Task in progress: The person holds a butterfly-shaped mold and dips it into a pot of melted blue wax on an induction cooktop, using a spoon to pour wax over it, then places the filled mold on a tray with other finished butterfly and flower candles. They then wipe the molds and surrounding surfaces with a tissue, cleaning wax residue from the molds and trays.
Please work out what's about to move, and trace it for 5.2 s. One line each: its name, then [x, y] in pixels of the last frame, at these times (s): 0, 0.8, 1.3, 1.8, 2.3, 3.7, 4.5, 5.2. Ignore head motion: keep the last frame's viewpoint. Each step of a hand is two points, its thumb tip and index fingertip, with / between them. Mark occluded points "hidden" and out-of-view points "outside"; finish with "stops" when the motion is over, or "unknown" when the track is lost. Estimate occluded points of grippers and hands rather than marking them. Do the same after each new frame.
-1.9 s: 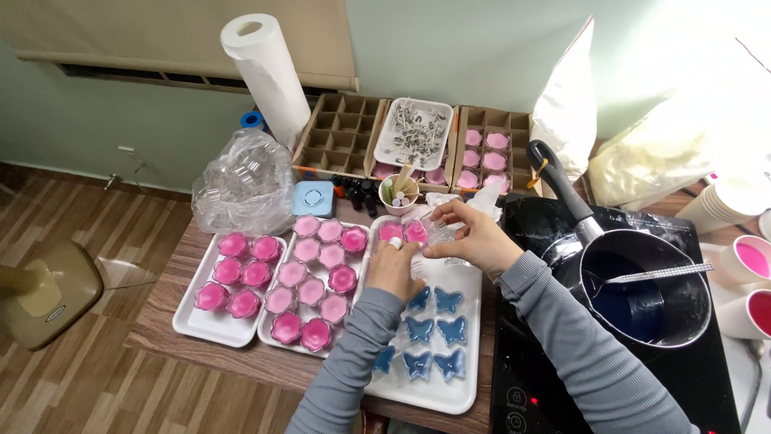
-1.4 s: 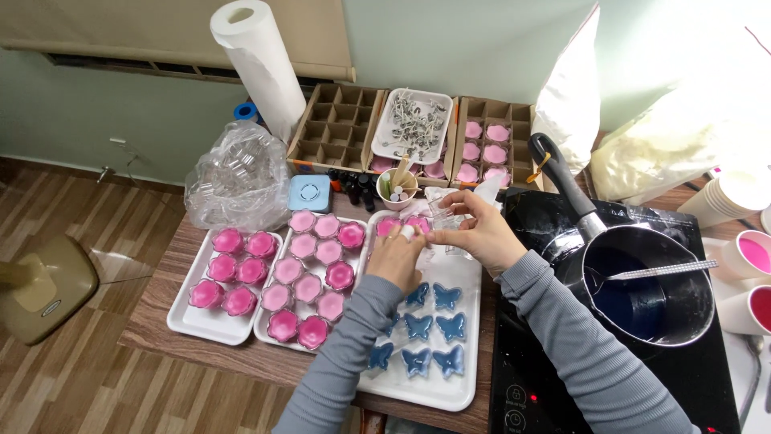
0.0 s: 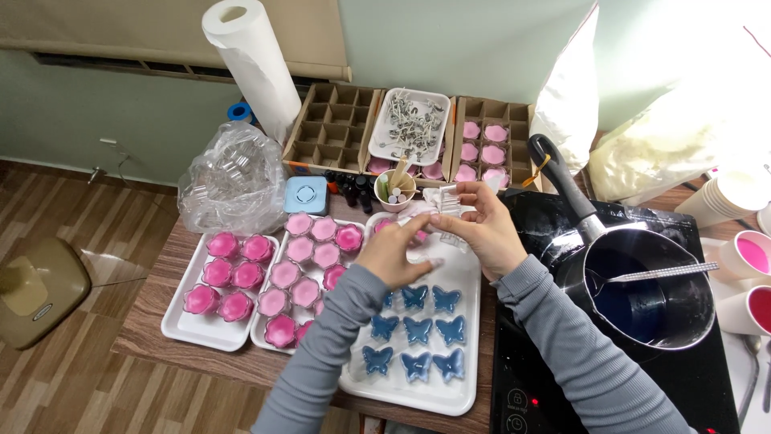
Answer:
white tissue: [493, 184] [493, 184] [493, 184] [493, 184] [491, 183] [446, 100] [447, 150] [533, 279]
clear butterfly mold: [420, 215] [412, 252] [405, 250] [416, 257] [434, 256] [432, 214] [433, 235] [468, 292]
clear butterfly mold: [447, 201] [449, 214] [445, 245] [454, 246] stops
left hand: [438, 263]/[428, 216] [421, 261]/[411, 245] [407, 263]/[396, 251] [437, 274]/[412, 265] [452, 269]/[425, 262] [442, 224]/[428, 197] [447, 255]/[421, 193] [477, 321]/[450, 256]
right hand: [438, 221]/[452, 189] [433, 233]/[445, 197] [460, 256]/[444, 240] [460, 251]/[448, 240] [475, 211]/[483, 189] [472, 146]/[473, 142] [457, 229]/[449, 198] [488, 291]/[490, 270]

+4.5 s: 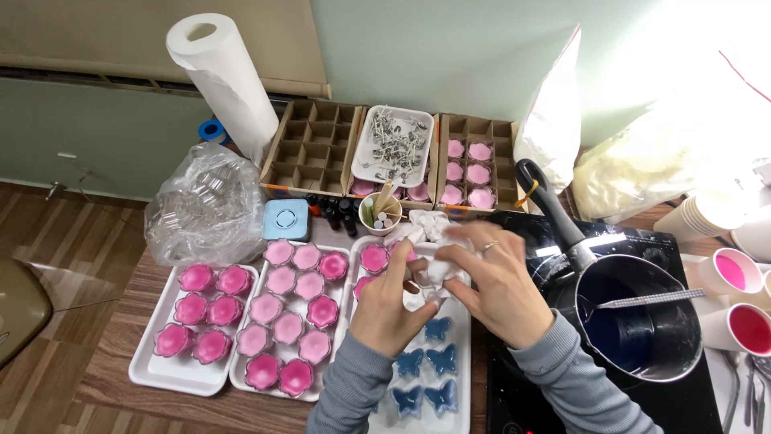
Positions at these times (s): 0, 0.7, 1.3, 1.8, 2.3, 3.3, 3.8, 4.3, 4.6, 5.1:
white tissue: [443, 268] outside outside outside outside outside outside outside outside outside
clear butterfly mold: [422, 283] [461, 358] [489, 370] [491, 384] [507, 392] [503, 394] [507, 385] [497, 369] [496, 372] [496, 384]
left hand: [437, 303]/[408, 239] [472, 386]/[441, 321] [498, 391]/[459, 338] [500, 412]/[455, 343] [522, 408]/[472, 340] [520, 415]/[497, 356] [520, 408]/[510, 359] [498, 386]/[499, 348] [498, 393]/[474, 326] [513, 405]/[466, 321]
right hand: [447, 283]/[439, 252] [483, 358]/[485, 338] [506, 349]/[528, 342] [525, 414]/[492, 385] [523, 403]/[511, 391] [532, 424]/[520, 386] [535, 415]/[552, 377] [545, 413]/[567, 393] [538, 394]/[535, 349] [538, 390]/[522, 366]

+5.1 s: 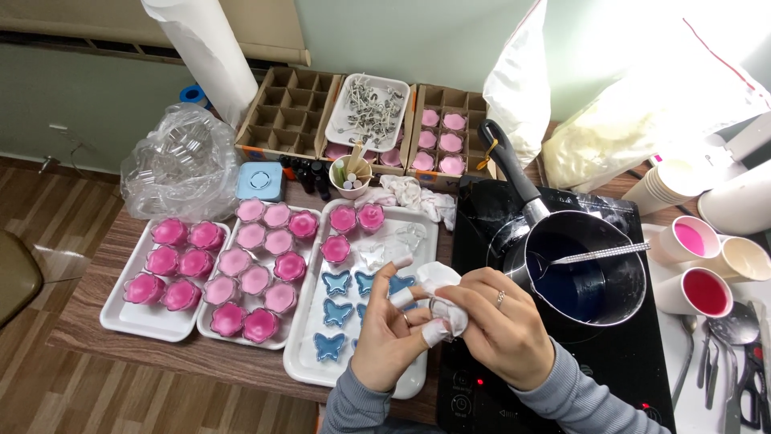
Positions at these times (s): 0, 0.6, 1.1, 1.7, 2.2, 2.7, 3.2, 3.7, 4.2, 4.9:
white tissue: [445, 298] [445, 299] [467, 300] [442, 302] [432, 298] [441, 281] [443, 288] [428, 288] [452, 273] [444, 277]
clear butterfly mold: [431, 312] [432, 317] [408, 290] [421, 294] [413, 287] [411, 269] [409, 268] [412, 291] [409, 287] [425, 299]
left hand: [443, 327]/[409, 260] [438, 329]/[396, 261] [414, 306]/[398, 258] [431, 307]/[424, 273] [421, 298]/[415, 266] [421, 288]/[395, 251] [416, 291]/[392, 251] [419, 309]/[394, 249] [405, 313]/[380, 247] [433, 320]/[397, 254]
right hand: [464, 311]/[446, 286] [462, 316]/[435, 293] [461, 301]/[455, 277] [441, 309]/[441, 299] [443, 303]/[423, 293] [441, 290]/[423, 261] [456, 298]/[445, 256] [431, 293]/[409, 264] [454, 273]/[435, 241] [444, 280]/[428, 253]

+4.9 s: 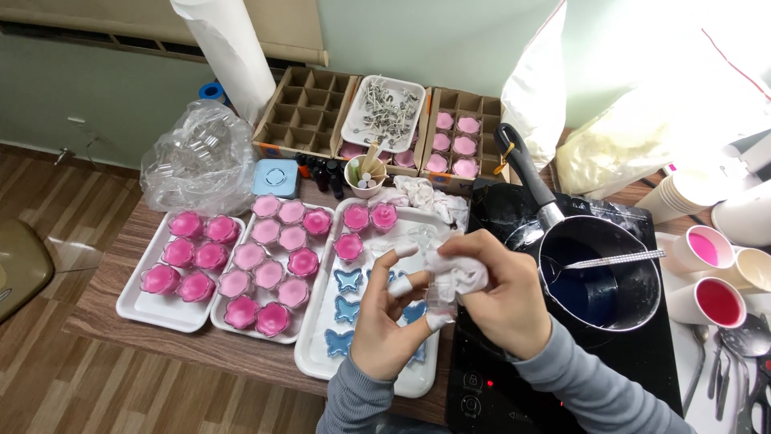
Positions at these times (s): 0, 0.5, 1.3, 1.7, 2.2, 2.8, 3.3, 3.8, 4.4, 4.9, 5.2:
white tissue: [461, 275] [461, 284] [461, 284] [468, 293] [466, 305] [457, 315] [443, 334] [505, 255] stops
clear butterfly mold: [441, 297] [444, 301] [426, 284] [427, 287] [425, 279] [410, 291] [423, 298] [389, 249] [411, 247] [416, 255] [416, 255]
left hand: [449, 317]/[415, 251] [454, 320]/[419, 249] [429, 301]/[401, 250] [436, 306]/[414, 258] [428, 302]/[407, 251] [430, 313]/[422, 261] [430, 320]/[433, 279] [405, 268]/[397, 227] [405, 259]/[414, 256] [413, 245]/[416, 247] [439, 245]/[426, 219]
right hand: [460, 278]/[447, 250] [450, 286]/[443, 260] [456, 303]/[448, 261] [447, 304]/[451, 268] [437, 313]/[449, 274] [467, 324]/[452, 273] [447, 333]/[435, 307] [491, 258]/[519, 215] [487, 267]/[513, 220] [491, 267]/[513, 220] [493, 264]/[514, 220]

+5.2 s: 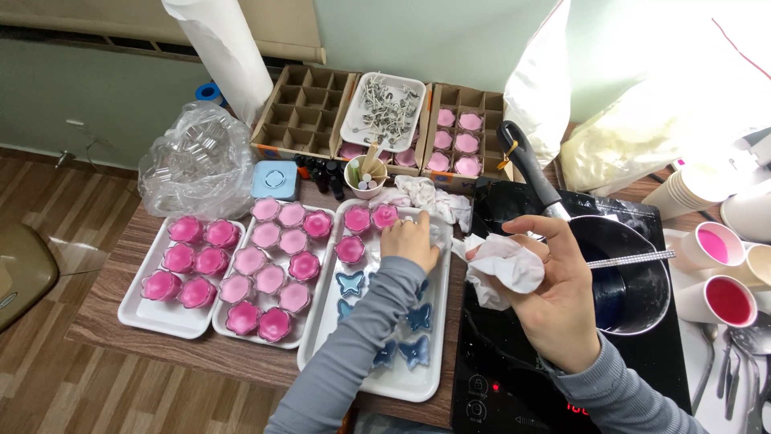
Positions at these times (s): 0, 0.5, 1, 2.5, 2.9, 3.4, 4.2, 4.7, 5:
white tissue: [501, 268] [499, 272] [528, 252] [462, 308] [458, 311] [474, 294] [448, 321] [427, 305] [444, 307]
clear butterfly mold: [430, 239] [431, 238] [416, 238] [419, 333] [428, 337] [407, 330] [387, 313] [394, 301] [397, 301]
left hand: [436, 246]/[422, 220] [440, 257]/[424, 220] [435, 255]/[406, 205] [445, 344]/[423, 287] [437, 336]/[422, 285] [442, 338]/[412, 278] [428, 327]/[416, 271] [424, 307]/[414, 267] [425, 305]/[425, 267]
right hand: [489, 273]/[510, 226] [484, 279]/[501, 234] [529, 246]/[552, 222] [459, 316]/[441, 280] [457, 302]/[452, 287] [472, 284]/[477, 272] [433, 334]/[419, 317] [429, 323]/[425, 310] [424, 327]/[435, 309]

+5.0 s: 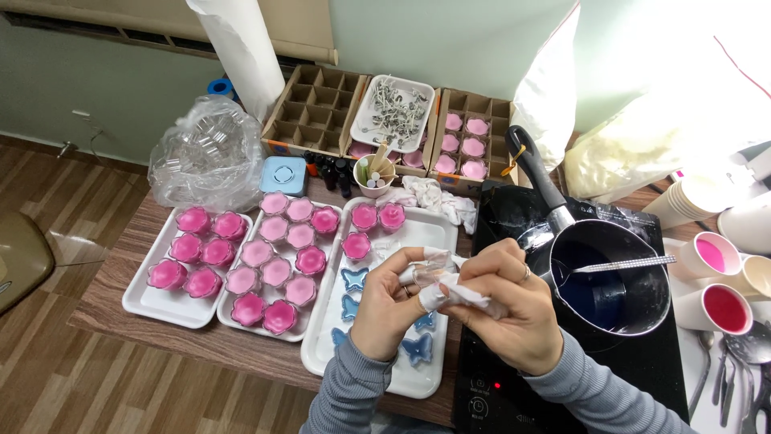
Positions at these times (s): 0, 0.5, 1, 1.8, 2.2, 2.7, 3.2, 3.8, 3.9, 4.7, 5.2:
white tissue: [463, 292] [444, 292] [467, 314] [458, 283] [487, 296] [489, 288] [480, 300] [465, 290] stops
clear butterfly mold: [432, 272] [425, 279] [434, 289] [434, 285] [436, 291] [442, 291] [435, 278] [451, 298] [450, 294] [451, 288] [444, 286]
left hand: [443, 291]/[441, 256] [428, 285]/[441, 271] [445, 313]/[445, 270] [422, 288]/[430, 258] [417, 284]/[430, 257] [446, 319]/[427, 279] [450, 304]/[427, 264] [450, 324]/[440, 272] [446, 316]/[432, 269] [453, 310]/[442, 254] [444, 297]/[437, 264]
right hand: [442, 311]/[455, 293] [451, 317]/[439, 287] [461, 315]/[449, 304] [462, 294]/[444, 252] [466, 300]/[459, 279] [491, 282]/[468, 252] [475, 301]/[456, 275] [489, 301]/[456, 265] [478, 301]/[458, 265] [478, 288]/[459, 259] [472, 301]/[464, 272]

